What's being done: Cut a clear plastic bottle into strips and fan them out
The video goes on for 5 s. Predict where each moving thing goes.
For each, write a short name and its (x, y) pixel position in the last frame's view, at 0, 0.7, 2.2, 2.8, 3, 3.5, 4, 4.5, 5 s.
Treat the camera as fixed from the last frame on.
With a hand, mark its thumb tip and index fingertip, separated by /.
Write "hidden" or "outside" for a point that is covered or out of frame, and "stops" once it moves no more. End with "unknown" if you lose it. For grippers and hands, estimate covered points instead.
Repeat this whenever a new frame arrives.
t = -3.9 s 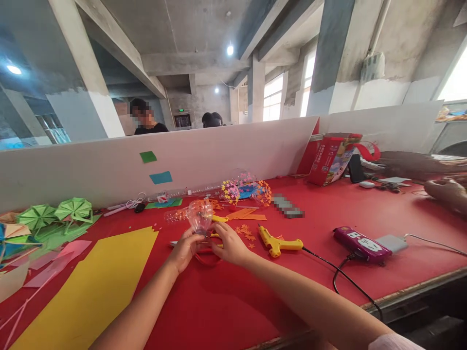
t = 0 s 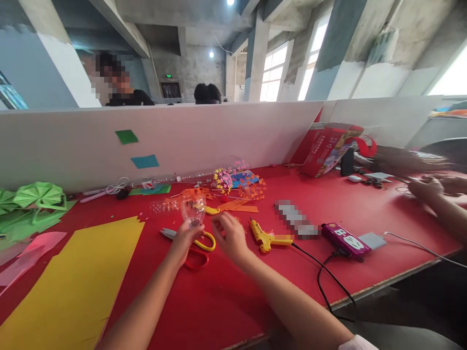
clear plastic bottle top cut into strips: (193, 208) (203, 216) stops
left hand: (205, 226)/(200, 223) (212, 232)/(211, 229) (205, 229)/(208, 233) (206, 229)/(210, 232) (207, 231)/(211, 229) stops

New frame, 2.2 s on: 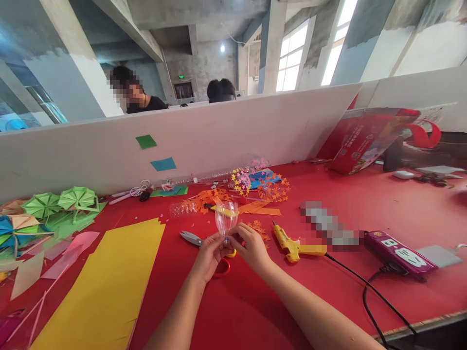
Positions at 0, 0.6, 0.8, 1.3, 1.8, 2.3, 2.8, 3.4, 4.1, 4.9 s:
right hand: (230, 235)/(229, 241) (231, 235)/(228, 240) (230, 236)/(228, 240) (230, 237)/(223, 236) (233, 235)/(225, 234) (235, 233)/(229, 231) (234, 234)/(227, 225) (232, 234)/(228, 222) (233, 233)/(228, 229) (233, 234)/(229, 220)

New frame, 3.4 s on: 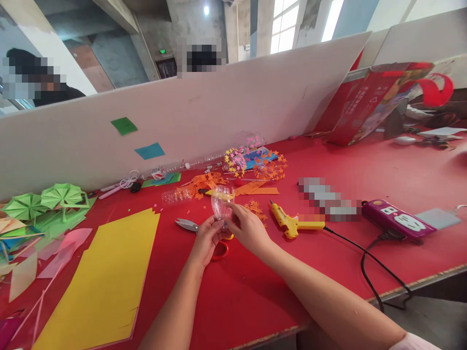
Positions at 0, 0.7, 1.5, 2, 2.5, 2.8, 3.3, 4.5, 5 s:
clear plastic bottle top cut into strips: (223, 204) (225, 205) (225, 204) (224, 201) (226, 202) (227, 202) (227, 202) (225, 203) (208, 183)
left hand: (225, 220)/(226, 219) (227, 221)/(229, 220) (224, 219)/(228, 219) (224, 218)/(227, 219) (222, 218)/(227, 222) (222, 219)/(230, 221) (224, 221)/(230, 222) (221, 221)/(226, 219) (206, 204)/(213, 202)
right hand: (228, 218)/(223, 206) (228, 217)/(223, 213) (229, 217)/(223, 204) (228, 219)/(224, 217) (231, 212)/(231, 214) (230, 215)/(230, 215) (234, 215)/(233, 216) (235, 213)/(230, 210) (227, 181)/(223, 174)

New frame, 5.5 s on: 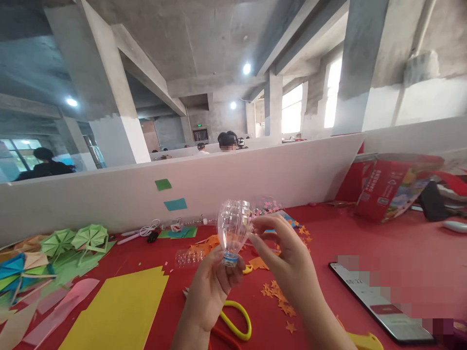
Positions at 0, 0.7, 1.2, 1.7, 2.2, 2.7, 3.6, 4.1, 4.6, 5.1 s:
clear plastic bottle top cut into strips: (233, 228) (255, 238) (255, 238) (256, 237) (250, 233) (235, 224) (233, 223) stops
left hand: (227, 250)/(234, 248) (243, 257)/(250, 261) (241, 255)/(241, 261) (243, 256)/(240, 261) (239, 250)/(237, 254) (231, 246)/(234, 249) (234, 245)/(234, 246) (228, 243)/(227, 245) (231, 244)/(234, 243) (228, 244)/(233, 249)
right hand: (255, 235)/(250, 229) (261, 226)/(261, 230) (268, 221)/(272, 230) (263, 222)/(269, 233) (264, 224)/(266, 233) (251, 237)/(250, 249) (241, 236)/(237, 242) (233, 242)/(231, 251) (237, 240)/(235, 247) (244, 234)/(238, 239)

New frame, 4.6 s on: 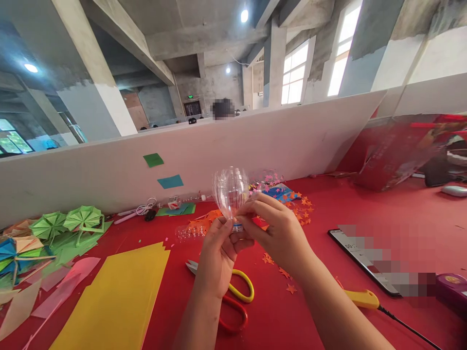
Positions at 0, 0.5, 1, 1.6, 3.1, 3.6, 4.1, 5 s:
clear plastic bottle top cut into strips: (231, 193) (230, 196) (234, 198) (232, 197) (223, 195) (213, 194) (213, 195) (219, 194)
left hand: (233, 219)/(236, 218) (230, 219)/(235, 224) (235, 221)/(238, 222) (233, 221)/(237, 224) (231, 220)/(229, 218) (228, 219)/(220, 214) (228, 218)/(217, 215) (229, 218)/(222, 216)
right hand: (241, 214)/(238, 221) (249, 207)/(242, 213) (246, 210)/(239, 215) (245, 212)/(236, 208) (237, 220)/(233, 228) (271, 205)/(259, 209) (243, 224)/(231, 213) (236, 223)/(224, 226)

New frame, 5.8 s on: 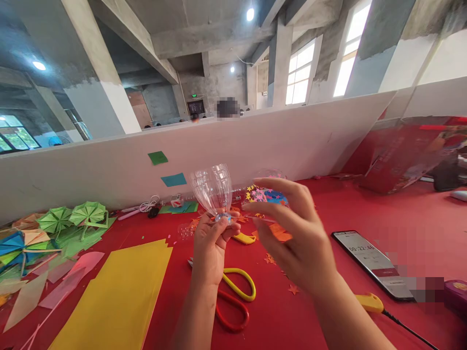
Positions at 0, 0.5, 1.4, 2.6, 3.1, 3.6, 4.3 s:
clear plastic bottle top cut into strips: (214, 192) (229, 193) (234, 194) (232, 192) (229, 193) (237, 196) (239, 196)
left hand: (229, 216)/(225, 212) (231, 218)/(232, 219) (237, 219)/(239, 218) (234, 220)/(235, 221) (232, 219)/(233, 219) (238, 221)/(242, 219) (238, 220)/(240, 221)
right hand: (262, 215)/(243, 214) (264, 205)/(254, 191) (248, 211)/(240, 208) (243, 217)/(237, 225) (253, 210)/(242, 212) (249, 209)/(240, 209) (248, 211)/(239, 206)

